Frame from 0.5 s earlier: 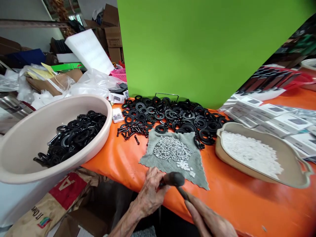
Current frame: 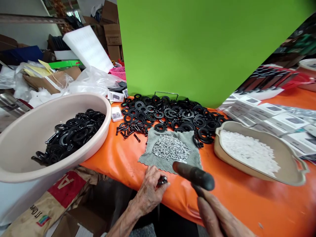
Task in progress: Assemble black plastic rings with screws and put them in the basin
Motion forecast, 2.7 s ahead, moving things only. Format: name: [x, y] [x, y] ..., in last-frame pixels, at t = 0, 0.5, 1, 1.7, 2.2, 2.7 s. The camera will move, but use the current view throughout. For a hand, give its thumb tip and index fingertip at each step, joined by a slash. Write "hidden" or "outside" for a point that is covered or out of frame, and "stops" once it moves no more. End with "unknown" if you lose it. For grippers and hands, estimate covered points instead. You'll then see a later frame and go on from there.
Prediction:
black plastic ring: [162, 181] [162, 183] [169, 182] [160, 179] stops
left hand: [167, 182]/[168, 182] [167, 184]/[167, 182] [164, 182]/[174, 171] [158, 178]/[164, 179] [157, 178]/[163, 180] [156, 189]/[163, 181]

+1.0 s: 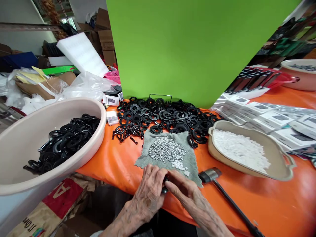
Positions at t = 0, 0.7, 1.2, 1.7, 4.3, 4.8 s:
black plastic ring: [164, 184] [156, 182] [155, 182] [155, 184] hidden hidden
left hand: [160, 184]/[169, 172] [154, 180]/[160, 182] [153, 181]/[159, 182] [153, 191]/[159, 184] [68, 135]/[63, 131] [132, 144]/[138, 141]
right hand: [165, 182]/[158, 170] [165, 185]/[159, 175] [162, 183]/[154, 175] [162, 186]/[155, 178] unknown

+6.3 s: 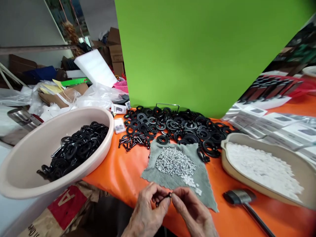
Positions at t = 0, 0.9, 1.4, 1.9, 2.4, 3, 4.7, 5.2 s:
black plastic ring: [162, 140] [167, 137] [164, 185] [166, 200] [169, 201] stops
short black plastic stem: [164, 197] hidden hidden [188, 217] [183, 207] [179, 199] hidden hidden
left hand: [170, 196]/[170, 199] [167, 144]/[168, 140] [163, 183]/[160, 180] [167, 215]/[161, 185] [177, 218]/[174, 196] [174, 215]/[172, 195] [170, 199]/[174, 207] [170, 201]/[172, 209]

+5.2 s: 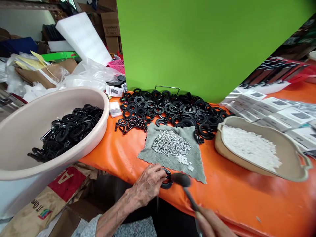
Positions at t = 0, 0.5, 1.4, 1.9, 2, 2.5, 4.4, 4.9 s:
left hand: [164, 177]/[166, 184] [161, 177]/[166, 183] [164, 171]/[164, 177] [166, 173]/[165, 179] [165, 173]/[165, 180] [162, 176]/[165, 179] [164, 179]/[169, 178] [165, 180]/[168, 177]

